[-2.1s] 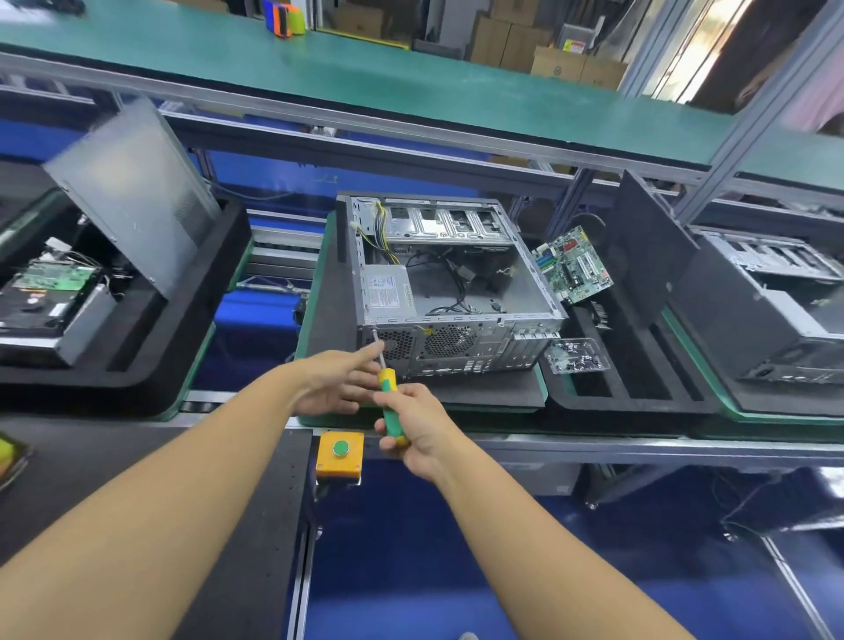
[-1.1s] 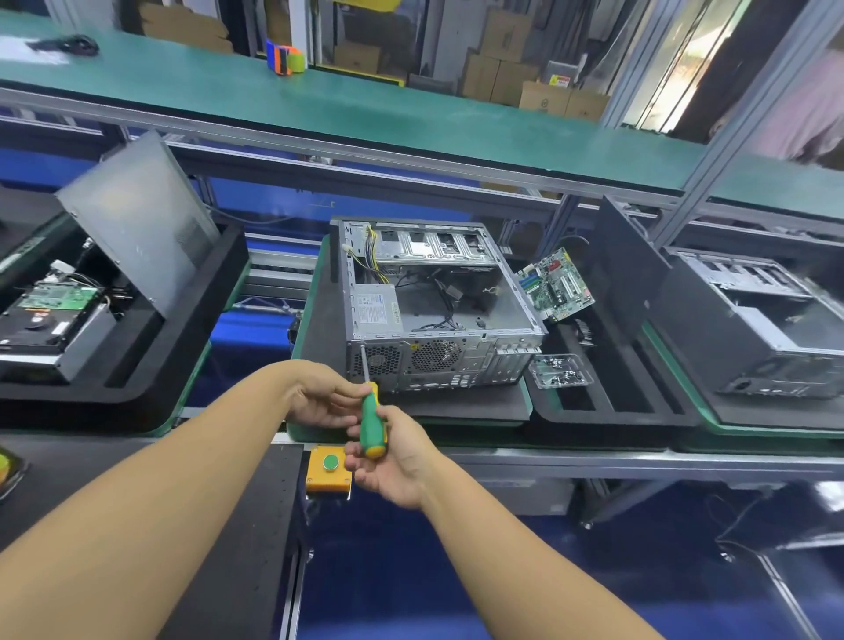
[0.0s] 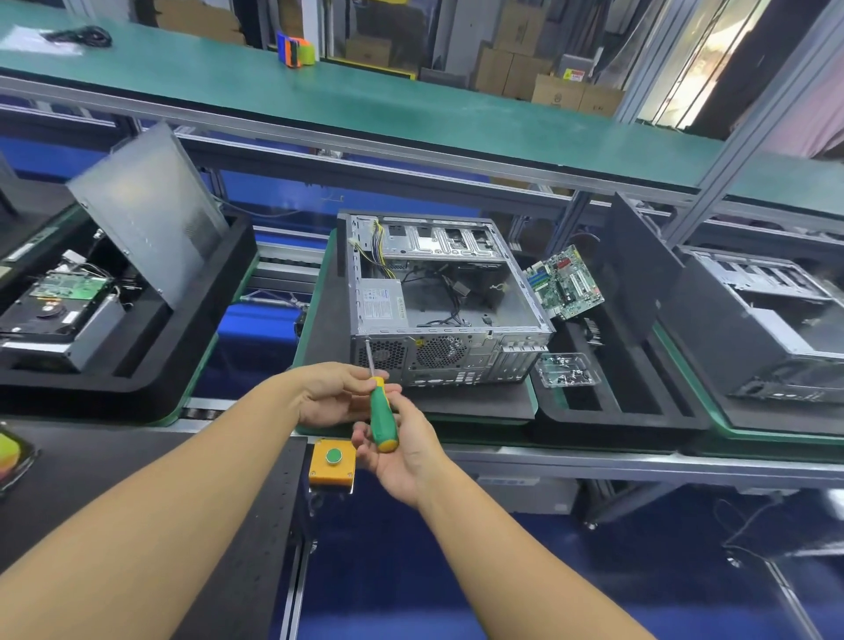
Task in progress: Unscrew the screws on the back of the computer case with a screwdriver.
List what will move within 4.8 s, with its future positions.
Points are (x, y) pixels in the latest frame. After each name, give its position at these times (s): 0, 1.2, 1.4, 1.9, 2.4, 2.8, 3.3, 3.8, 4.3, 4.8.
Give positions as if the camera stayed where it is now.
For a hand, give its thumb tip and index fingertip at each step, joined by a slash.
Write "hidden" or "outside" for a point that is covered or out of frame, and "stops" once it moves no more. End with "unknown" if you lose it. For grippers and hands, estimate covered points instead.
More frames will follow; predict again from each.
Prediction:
green and yellow screwdriver: (380, 406) (382, 407) (391, 411) (500, 391) (618, 348) (595, 350) (597, 356) (506, 389) (416, 433) (409, 430)
left hand: (376, 388)/(389, 382) (372, 338)/(376, 348) (368, 345)/(374, 348) (485, 354)/(491, 362) (611, 333)/(612, 329) (582, 306)/(576, 289) (489, 285)/(484, 281) (382, 364)/(394, 298) (379, 355)/(393, 295) (379, 356)/(392, 295)
right hand: (382, 392)/(361, 411) (390, 401)/(370, 411) (391, 408)/(385, 409) (488, 372)/(484, 378) (601, 334)/(597, 337) (588, 358)/(589, 359) (587, 349)/(581, 352) (509, 373)/(497, 375) (414, 430)/(410, 413) (412, 428)/(406, 410)

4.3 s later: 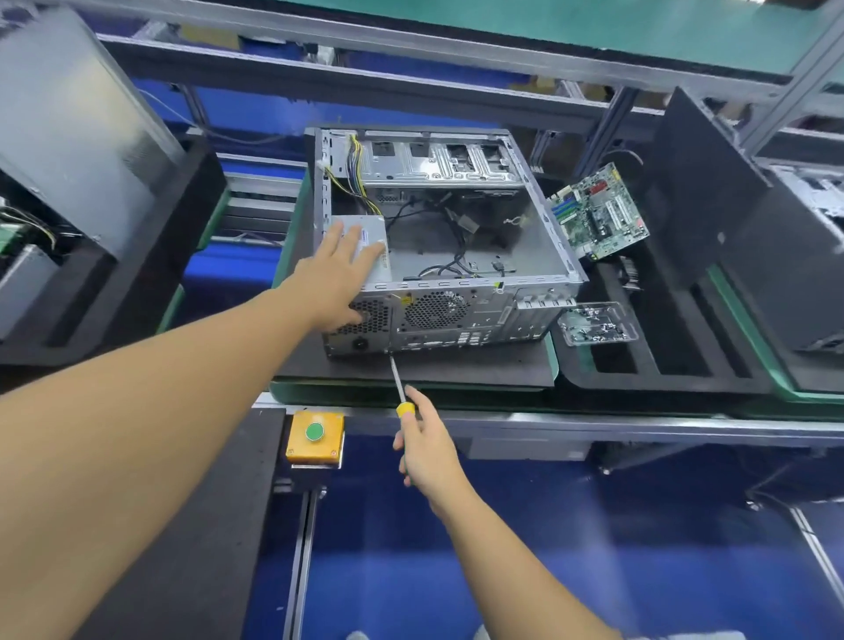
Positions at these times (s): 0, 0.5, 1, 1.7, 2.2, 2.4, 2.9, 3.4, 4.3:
right hand: (404, 408)/(400, 386) (403, 403)/(397, 380) (398, 409)/(380, 416) (393, 405)/(367, 410) (391, 400)/(391, 413) (392, 393)/(381, 415) (387, 400)/(396, 412) (383, 407)/(384, 415) (398, 409)/(379, 424)

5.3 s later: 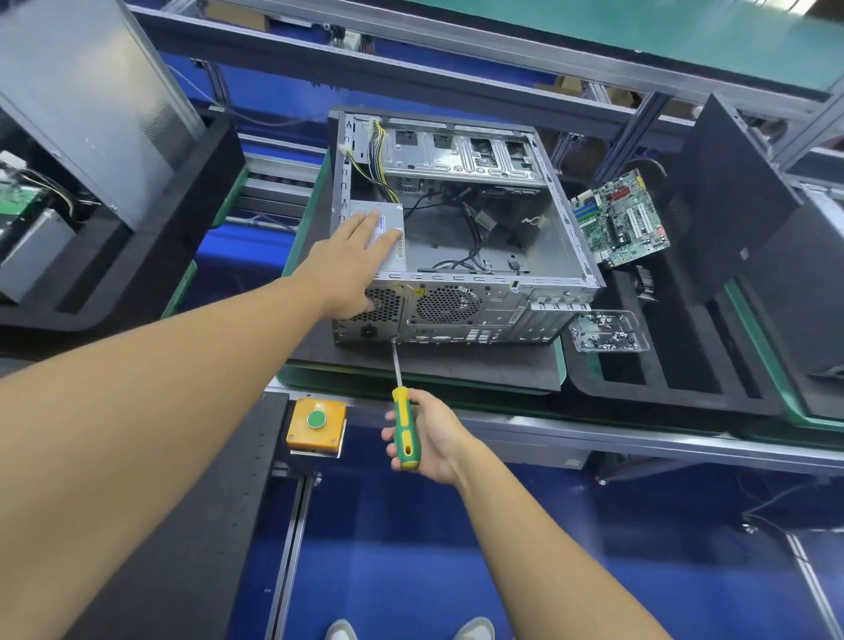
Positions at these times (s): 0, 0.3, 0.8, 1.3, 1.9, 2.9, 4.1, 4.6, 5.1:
green and yellow screwdriver: (404, 414) (401, 413) (399, 413) (400, 415) (405, 410) (395, 411) (406, 415) (408, 422) (421, 426)
left hand: (370, 303)/(392, 221) (370, 303)/(392, 221) (370, 303)/(392, 221) (371, 302)/(392, 220) (370, 301)/(393, 221) (365, 296)/(391, 220) (388, 346)/(387, 338) stops
right hand: (405, 396)/(387, 421) (396, 407)/(393, 419) (399, 404)/(384, 418) (398, 409)/(388, 421) (391, 411)/(398, 416) (388, 412)/(386, 412) (405, 412)/(395, 409) (405, 417)/(397, 413) (418, 423)/(409, 419)

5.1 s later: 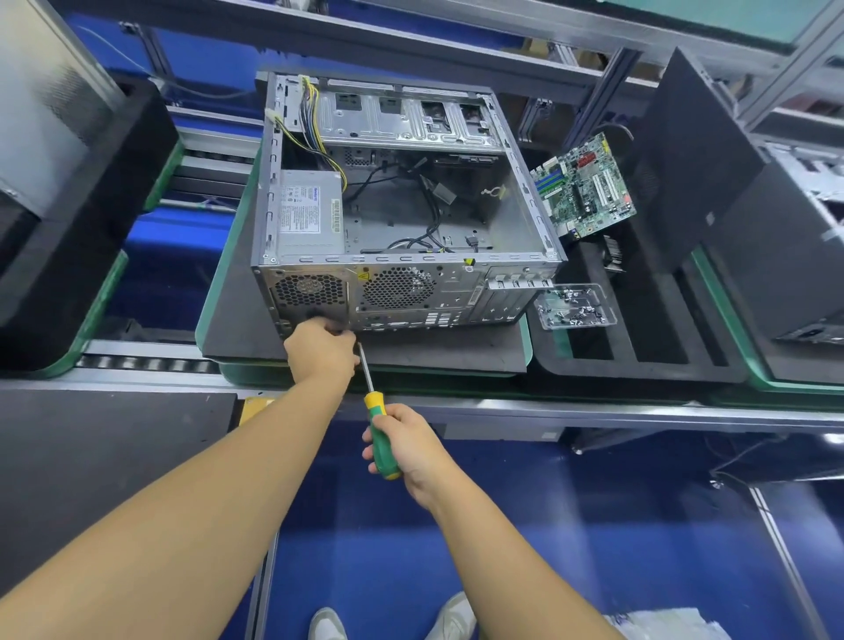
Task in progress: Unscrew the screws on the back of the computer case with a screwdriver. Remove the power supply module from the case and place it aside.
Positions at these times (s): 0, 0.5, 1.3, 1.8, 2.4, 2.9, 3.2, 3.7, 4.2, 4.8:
green and yellow screwdriver: (378, 420) (407, 432) (538, 396) (716, 407) (703, 325) (500, 204) (419, 182) (415, 195) hidden hidden
gray power supply module with cables: (309, 215) (309, 215) (309, 215) (309, 215) (309, 215) (309, 215) (309, 215) (309, 215) (319, 217) (328, 195)
left hand: (343, 329)/(346, 329) (338, 344)/(324, 335) (478, 346)/(490, 347) (580, 304)/(591, 297) (634, 255)/(639, 254) (337, 201)/(329, 170) (334, 262)/(317, 187) (326, 249)/(326, 167) (316, 257)/(323, 156) (328, 237)/(363, 128)
right hand: (374, 417)/(366, 413) (400, 427)/(390, 425) (511, 392)/(501, 396) (675, 403)/(673, 410) (654, 312)/(641, 324) (484, 213)/(476, 200) (420, 207)/(416, 192) (430, 222)/(423, 213) (309, 178)/(318, 160) (335, 178)/(332, 156)

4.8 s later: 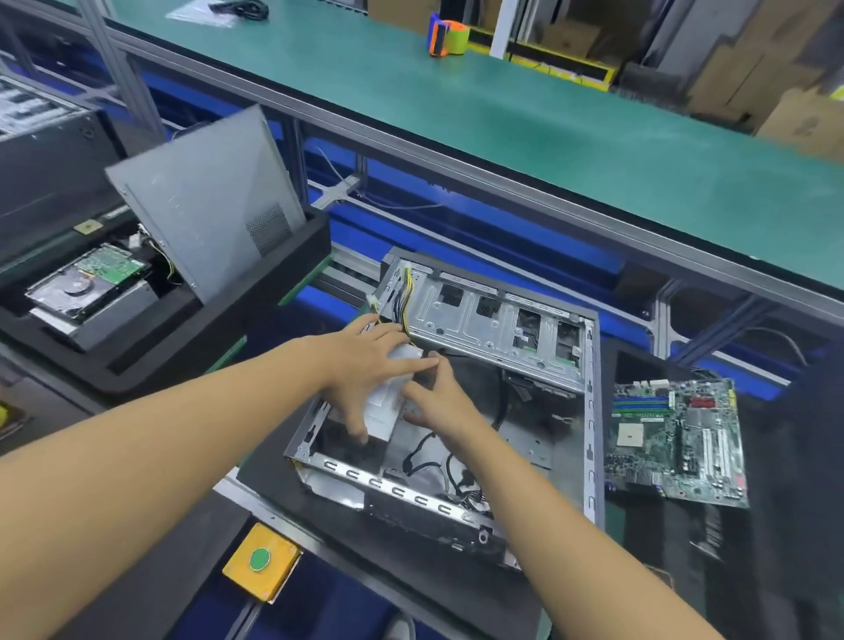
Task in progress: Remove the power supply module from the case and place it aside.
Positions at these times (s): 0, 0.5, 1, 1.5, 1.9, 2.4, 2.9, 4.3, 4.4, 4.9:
gray power supply module with cables: (384, 399) (360, 392) (360, 383) (397, 392) (405, 374) (409, 401) (552, 362) outside outside outside
left hand: (368, 438)/(440, 348) (347, 325)/(332, 320) (338, 331)/(353, 349) (358, 343)/(354, 352) (378, 359)/(380, 357) (380, 347)/(393, 347) (405, 271)/(403, 298) (842, 585)/outside (820, 589)/(839, 605) (733, 535)/(726, 528)
right hand: (395, 386)/(408, 355) (340, 433)/(368, 339) (350, 433)/(357, 335) (386, 444)/(397, 343) (362, 429)/(387, 348) (397, 393)/(452, 343) (602, 356)/(602, 251) outside/(838, 601) outside/(809, 602) outside/(763, 617)

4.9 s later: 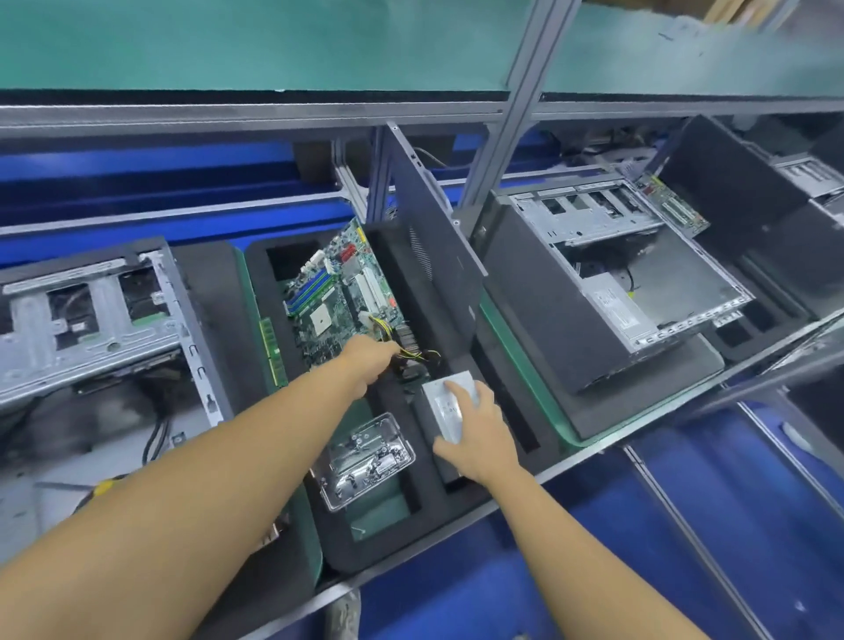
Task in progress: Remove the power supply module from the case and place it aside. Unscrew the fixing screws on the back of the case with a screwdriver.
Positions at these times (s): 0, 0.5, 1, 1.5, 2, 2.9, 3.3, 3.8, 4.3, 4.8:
green and yellow screwdriver: (103, 490) (103, 490) (103, 490) (87, 476) outside outside outside outside outside outside
gray power supply module with cables: (446, 416) (463, 417) stops
left hand: (396, 351)/(384, 353) (253, 335)/(273, 336) outside outside outside/(75, 573) outside/(54, 586) outside/(58, 585) outside/(56, 590) (69, 630)/(60, 569) (53, 635)/(55, 573)
right hand: (436, 443)/(446, 386) (329, 396)/(317, 386) (75, 489)/(87, 485) (101, 481)/(115, 455) outside outside outside outside outside outside

